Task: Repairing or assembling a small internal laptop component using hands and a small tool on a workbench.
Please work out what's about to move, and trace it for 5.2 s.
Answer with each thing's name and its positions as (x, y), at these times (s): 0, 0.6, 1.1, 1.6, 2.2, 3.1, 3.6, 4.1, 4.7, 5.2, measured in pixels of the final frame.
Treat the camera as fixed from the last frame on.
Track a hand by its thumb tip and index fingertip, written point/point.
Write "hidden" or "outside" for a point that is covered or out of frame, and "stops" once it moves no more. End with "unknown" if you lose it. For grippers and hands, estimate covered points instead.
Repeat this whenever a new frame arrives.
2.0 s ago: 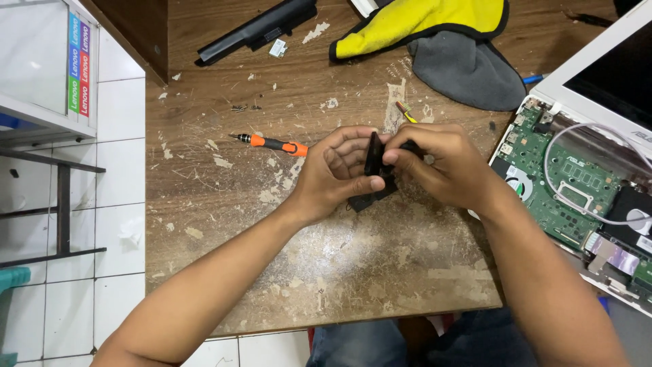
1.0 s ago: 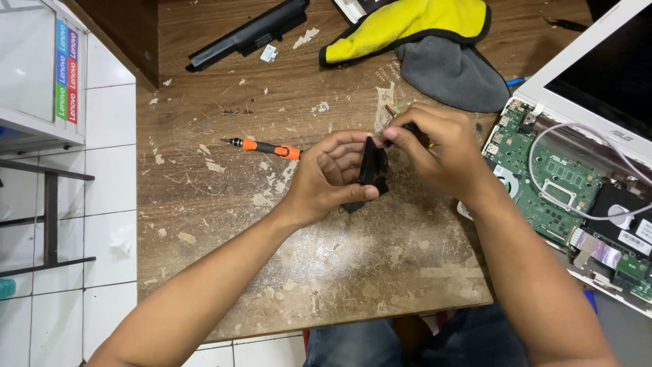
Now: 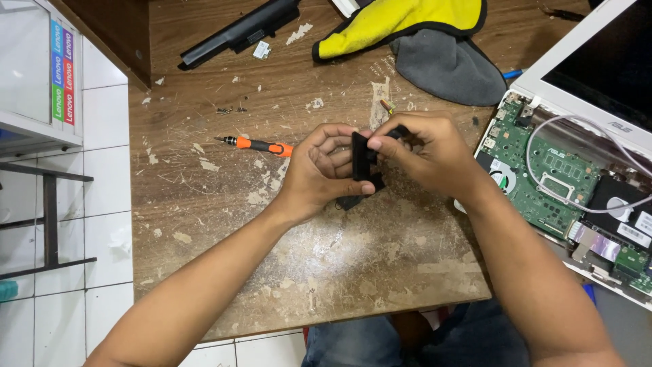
left hand: (373, 191)/(358, 134) (373, 189)/(358, 134) (374, 190)/(359, 132) (374, 192)/(361, 133) (376, 190)/(362, 134) (369, 172)/(360, 124) (369, 168)/(364, 132) (360, 158)/(363, 131) (358, 165)/(366, 130) (370, 176)/(362, 126)

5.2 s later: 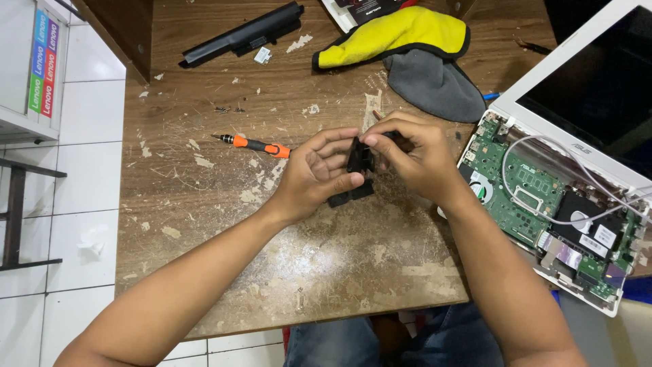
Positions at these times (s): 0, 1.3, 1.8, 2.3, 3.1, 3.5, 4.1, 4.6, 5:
left hand: (363, 179)/(357, 131) (366, 187)/(359, 131) (365, 187)/(355, 126) (364, 185)/(350, 124) (366, 190)/(355, 128) (365, 188)/(353, 127) (366, 189)/(355, 129) (364, 194)/(358, 132) (366, 200)/(361, 134)
right hand: (367, 137)/(363, 141) (361, 136)/(359, 136) (361, 143)/(358, 146) (359, 160)/(355, 164) (357, 163)/(354, 164) (360, 159)/(357, 161) (360, 165)/(357, 167) (358, 154)/(355, 156) (363, 144)/(362, 145)

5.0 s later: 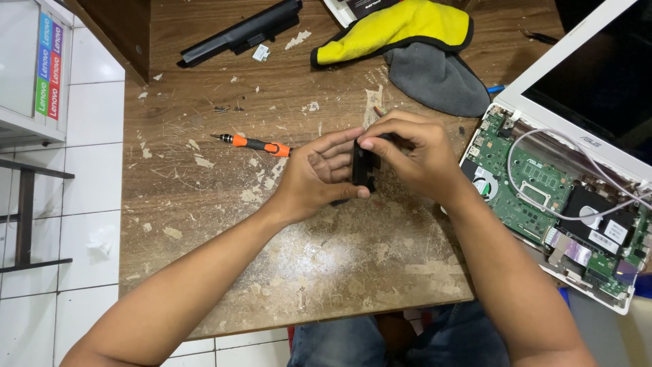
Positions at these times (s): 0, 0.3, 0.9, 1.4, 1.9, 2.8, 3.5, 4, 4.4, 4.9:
small black plastic laptop component: (362, 165) (364, 165) (360, 159) (356, 157) (353, 152) (346, 144) (349, 149) (348, 147) (347, 145) (350, 154)
left hand: (366, 198)/(361, 131) (368, 199)/(362, 127) (367, 191)/(357, 122) (366, 188)/(353, 120) (366, 183)/(350, 119) (356, 165)/(342, 115) (360, 173)/(347, 118) (360, 169)/(345, 118) (356, 164)/(343, 117) (362, 180)/(350, 123)

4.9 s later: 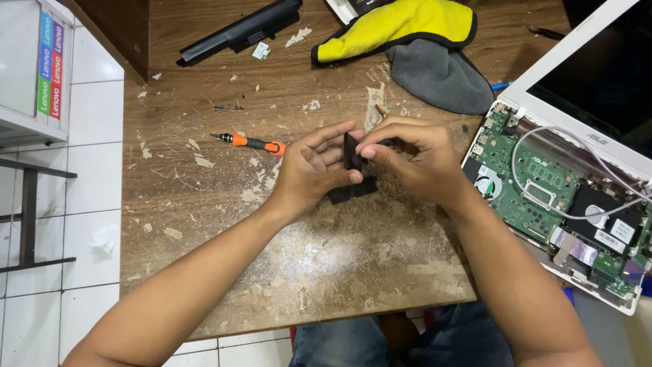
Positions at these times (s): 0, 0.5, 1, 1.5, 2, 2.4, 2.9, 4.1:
left hand: (364, 179)/(351, 121) (356, 163)/(345, 117) (354, 158)/(346, 117) (355, 159)/(347, 118) (355, 159)/(347, 118) (355, 159)/(349, 119) (354, 158)/(352, 120) (346, 148)/(349, 120)

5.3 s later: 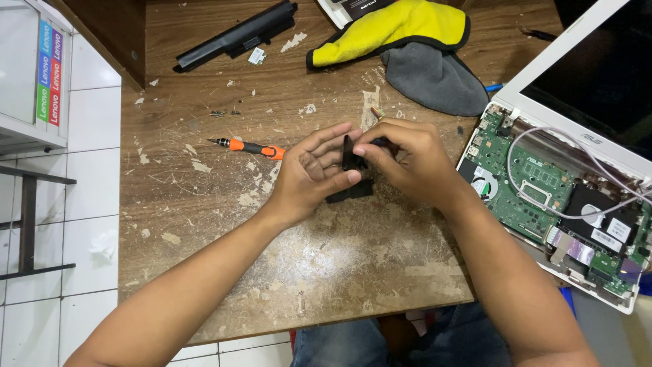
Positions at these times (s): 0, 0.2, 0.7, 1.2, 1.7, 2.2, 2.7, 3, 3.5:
small black plastic laptop component: (351, 157) (351, 157) (353, 159) (351, 159) (356, 166) (361, 168) (361, 171) stops
left hand: (359, 177)/(349, 125) (358, 176)/(351, 123) (357, 179)/(352, 122) (358, 179)/(346, 123) (365, 188)/(350, 124) (369, 199)/(357, 125) stops
right hand: (355, 144)/(352, 146) (356, 141)/(351, 142) (358, 135)/(358, 135) (356, 140)/(353, 142) (358, 153)/(357, 155) (357, 136)/(355, 137) (354, 143)/(350, 144) (353, 151)/(349, 151) (362, 162)/(359, 161)

